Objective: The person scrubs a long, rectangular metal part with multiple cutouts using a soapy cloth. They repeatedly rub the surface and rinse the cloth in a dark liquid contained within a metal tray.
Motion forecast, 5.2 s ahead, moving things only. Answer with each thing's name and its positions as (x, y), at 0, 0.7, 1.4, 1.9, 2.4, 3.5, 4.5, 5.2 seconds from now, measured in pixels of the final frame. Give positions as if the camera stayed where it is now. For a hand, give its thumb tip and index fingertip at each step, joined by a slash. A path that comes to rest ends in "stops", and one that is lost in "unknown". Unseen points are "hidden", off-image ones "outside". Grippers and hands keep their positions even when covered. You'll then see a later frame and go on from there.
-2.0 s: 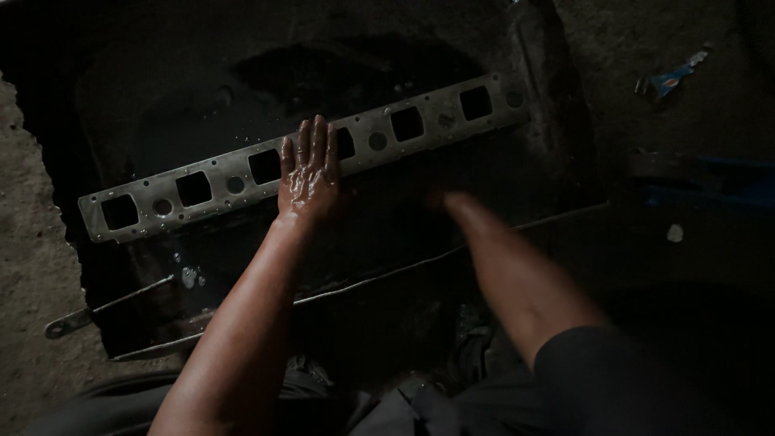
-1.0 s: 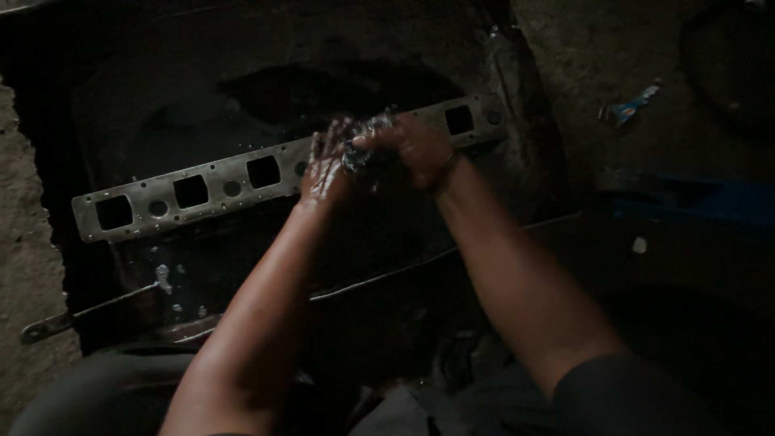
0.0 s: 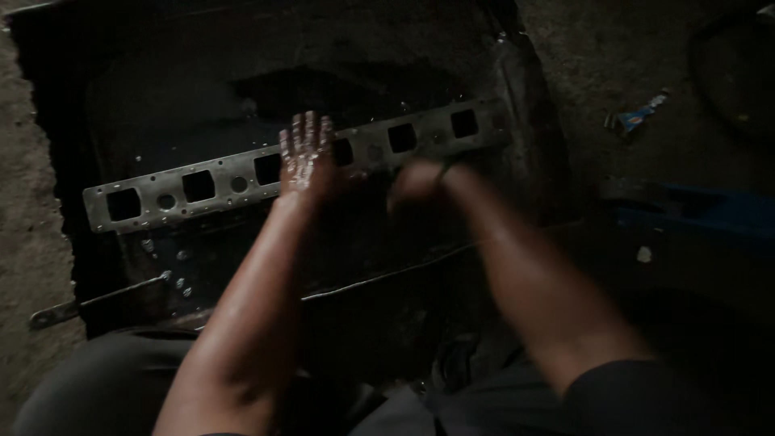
small dark scrubbing cloth: hidden hidden hidden hidden (352, 164) (452, 104) hidden (391, 170)
left hand: (364, 175)/(326, 115) (352, 185)/(304, 129) (349, 187)/(303, 130) (349, 188)/(303, 128) (337, 161)/(312, 112) (297, 164)/(255, 121) (300, 163)/(254, 130) (305, 156)/(258, 122)
right hand: (400, 204)/(402, 201) (398, 216)/(400, 213) (401, 240)/(404, 235) (393, 247)/(394, 242) (356, 143)/(351, 154) (450, 119)/(445, 100) (374, 217)/(377, 213) (383, 196)/(387, 180)

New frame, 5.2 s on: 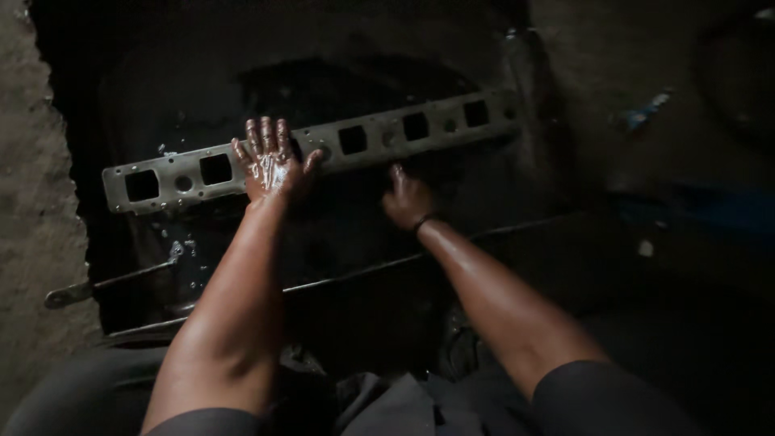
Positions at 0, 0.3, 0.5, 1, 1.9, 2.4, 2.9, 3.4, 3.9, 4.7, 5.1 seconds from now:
small dark scrubbing cloth: (397, 171) (477, 136) (469, 139) (479, 135) (483, 135) (494, 129) (488, 130) (479, 128) (463, 128) (396, 141) (473, 128)
left hand: (319, 152)/(277, 119) (381, 185)/(360, 135) (367, 185)/(372, 146) (371, 199)/(369, 156) (364, 183)/(368, 149) (357, 191)/(360, 148) (341, 183)/(335, 142) (340, 183)/(324, 141) stops
right hand: (389, 195)/(393, 181) (462, 141)/(462, 129) (463, 157)/(463, 134) (469, 153)/(474, 126) (454, 170)/(482, 119) (456, 171)/(485, 121) (457, 168)/(482, 120) (455, 170)/(473, 119) (446, 161)/(463, 110) (396, 189)/(393, 135) (449, 164)/(467, 111)

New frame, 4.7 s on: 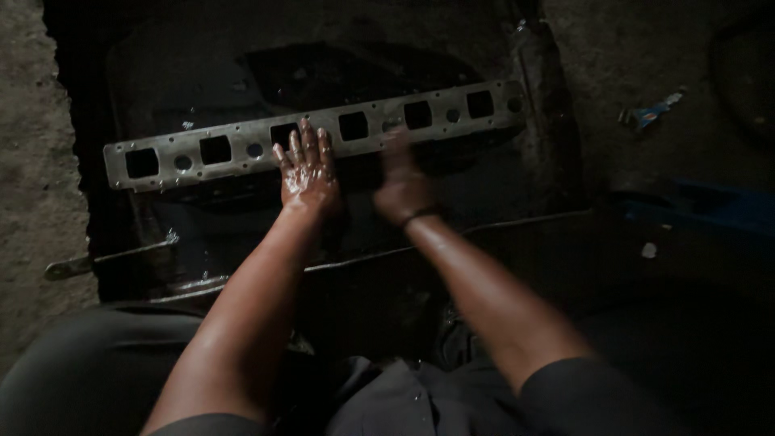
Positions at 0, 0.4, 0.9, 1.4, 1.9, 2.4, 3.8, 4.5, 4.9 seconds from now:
small dark scrubbing cloth: (397, 136) (481, 126) (486, 124) (461, 125) (466, 131) (443, 136) (405, 144) (418, 132) (378, 144)
right hand: (395, 187)/(393, 130) (452, 162)/(474, 107) (464, 167)/(481, 113) (443, 161)/(458, 108) (453, 163)/(466, 112) (430, 167)/(445, 118) (409, 186)/(405, 134) (414, 168)/(414, 120) (387, 190)/(382, 134)

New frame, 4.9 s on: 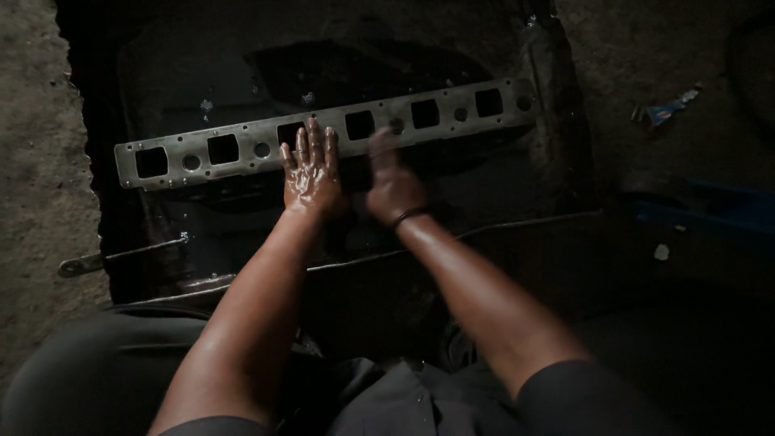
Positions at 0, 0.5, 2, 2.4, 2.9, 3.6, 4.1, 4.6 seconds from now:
small dark scrubbing cloth: (384, 138) (394, 139) (521, 122) (493, 125) (439, 135) (516, 119) (454, 131) (400, 143)
right hand: (393, 185)/(388, 128) (397, 187)/(395, 130) (481, 157)/(507, 107) (463, 153)/(484, 112) (434, 168)/(436, 122) (495, 158)/(516, 105) (442, 156)/(453, 115) (404, 180)/(394, 134)

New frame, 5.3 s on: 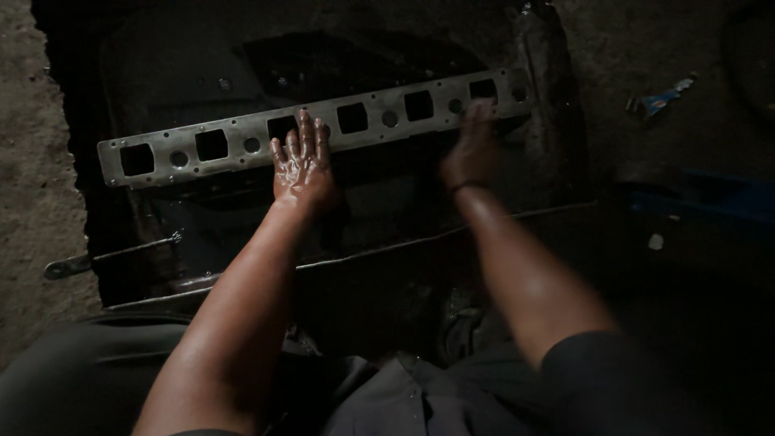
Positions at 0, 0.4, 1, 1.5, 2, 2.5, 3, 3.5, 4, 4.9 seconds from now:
small dark scrubbing cloth: (481, 113) (379, 135) (393, 134) (369, 144) (406, 134) (440, 124) (507, 114) (497, 112) (477, 118) (358, 141)
right hand: (467, 153)/(478, 98) (386, 180)/(373, 126) (400, 181)/(401, 126) (386, 183)/(369, 134) (401, 177)/(400, 127) (425, 162)/(438, 106) (480, 137)/(501, 103) (478, 154)/(498, 99) (460, 149)/(479, 95) (374, 182)/(355, 135)

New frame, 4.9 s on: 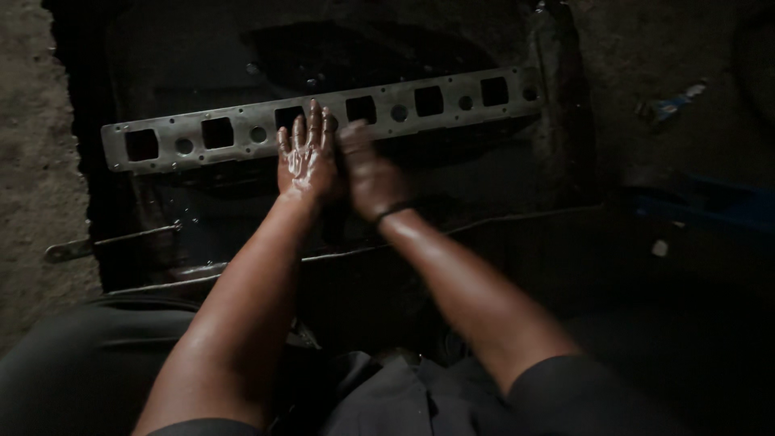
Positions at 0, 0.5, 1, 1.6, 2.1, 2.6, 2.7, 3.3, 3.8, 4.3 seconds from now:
small dark scrubbing cloth: (355, 133) (397, 126) (467, 107) (454, 114) (476, 122) (428, 115) (502, 111) (510, 104) (418, 117) (338, 134)
left hand: (337, 163)/(325, 109) (304, 155)/(286, 115) (306, 155)/(291, 120) (307, 157)/(296, 115) (306, 152)/(299, 115) (304, 155)/(296, 114) (305, 153)/(296, 116) (307, 159)/(296, 115) stops
right hand: (370, 175)/(352, 127) (397, 174)/(393, 117) (448, 150)/(464, 96) (444, 164)/(453, 105) (434, 155)/(468, 105) (419, 137)/(421, 104) (482, 141)/(500, 93) (481, 152)/(499, 107) (413, 158)/(414, 109) (356, 172)/(335, 125)

